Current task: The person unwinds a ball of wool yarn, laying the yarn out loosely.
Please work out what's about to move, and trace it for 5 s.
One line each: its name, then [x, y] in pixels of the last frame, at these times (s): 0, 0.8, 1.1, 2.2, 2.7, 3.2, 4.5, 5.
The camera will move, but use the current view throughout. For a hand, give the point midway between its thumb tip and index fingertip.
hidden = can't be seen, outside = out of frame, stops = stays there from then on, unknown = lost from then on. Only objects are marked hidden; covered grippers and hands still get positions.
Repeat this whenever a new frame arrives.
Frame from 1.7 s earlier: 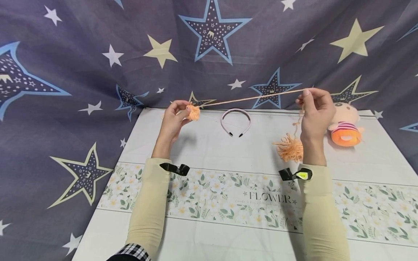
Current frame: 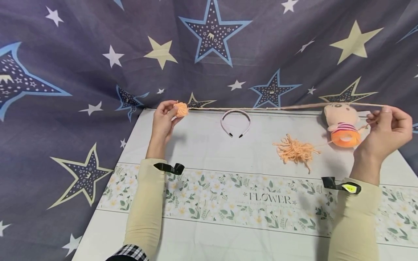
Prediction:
ball of orange wool yarn: [181, 109] [183, 109] [185, 108] [192, 110] [194, 111] [195, 111] [190, 110] [188, 110]
left hand: [174, 105] [176, 103] [177, 102] [184, 104] [186, 105] [187, 105] [183, 104] [181, 104]
right hand: [378, 106] [328, 132] [319, 145] [268, 117] [231, 119] [216, 124] [257, 109] [289, 107]

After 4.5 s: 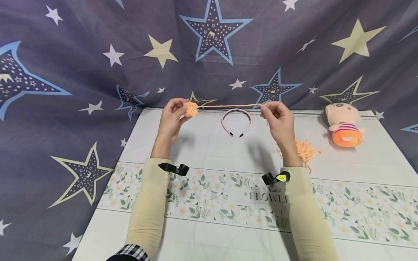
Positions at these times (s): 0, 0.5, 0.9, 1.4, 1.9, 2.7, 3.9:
ball of orange wool yarn: [191, 109] [189, 109] [190, 110] [186, 109] stops
left hand: [183, 103] [182, 104] [182, 104] [179, 103] stops
right hand: [258, 108] [290, 107] [304, 106] [314, 104] [346, 108] [357, 121] [316, 140]

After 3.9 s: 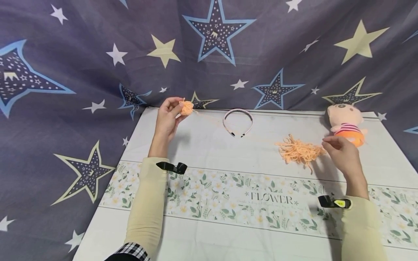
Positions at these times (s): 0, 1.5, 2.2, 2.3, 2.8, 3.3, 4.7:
right hand: [318, 140] [219, 126] [226, 121] [230, 119] [253, 114] [282, 110] [342, 117]

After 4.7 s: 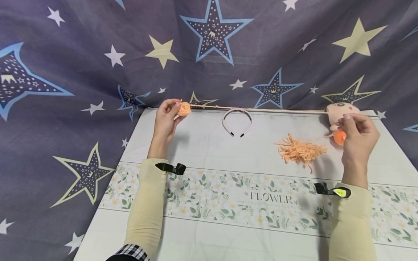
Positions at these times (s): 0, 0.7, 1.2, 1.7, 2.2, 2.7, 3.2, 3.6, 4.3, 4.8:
ball of orange wool yarn: [184, 109] [180, 109] [175, 108] [172, 107] [171, 107] [172, 107] [175, 107] [179, 107] [190, 110] [197, 112]
left hand: [176, 102] [172, 103] [167, 102] [163, 101] [162, 100] [164, 100] [166, 100] [171, 100] [182, 102] [190, 105]
right hand: [340, 115] [363, 123] [385, 129] [395, 136] [400, 142] [372, 143] [330, 152] [323, 146] [280, 120] [238, 121]

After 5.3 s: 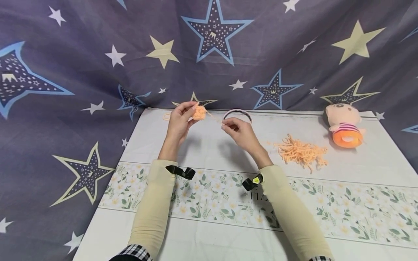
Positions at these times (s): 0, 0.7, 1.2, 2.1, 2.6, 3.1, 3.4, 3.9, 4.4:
ball of orange wool yarn: [199, 113] [194, 111] [192, 111] [185, 112] [181, 111] [179, 111] stops
left hand: [192, 106] [187, 105] [185, 105] [180, 105] [175, 104] [172, 104] stops
right hand: [218, 125] [236, 116] [260, 111] [316, 109] [346, 115] [374, 123] [388, 128] [388, 133] [343, 146]

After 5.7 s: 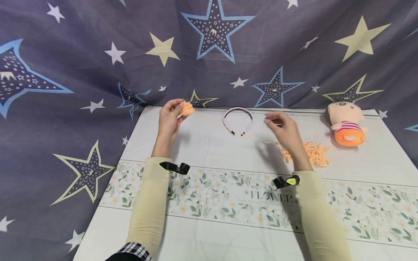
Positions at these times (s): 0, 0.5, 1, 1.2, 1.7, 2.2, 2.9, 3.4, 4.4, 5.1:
ball of orange wool yarn: [187, 109] [191, 110] [192, 110] [191, 110] [190, 111] [187, 110] [184, 110] [184, 110] [177, 108] [177, 108]
left hand: [180, 102] [184, 103] [185, 103] [185, 103] [184, 103] [181, 103] [178, 103] [178, 103] [171, 101] [171, 100]
right hand: [261, 118] [222, 121] [208, 124] [212, 122] [237, 113] [265, 109] [305, 109] [333, 111] [390, 128] [372, 144]

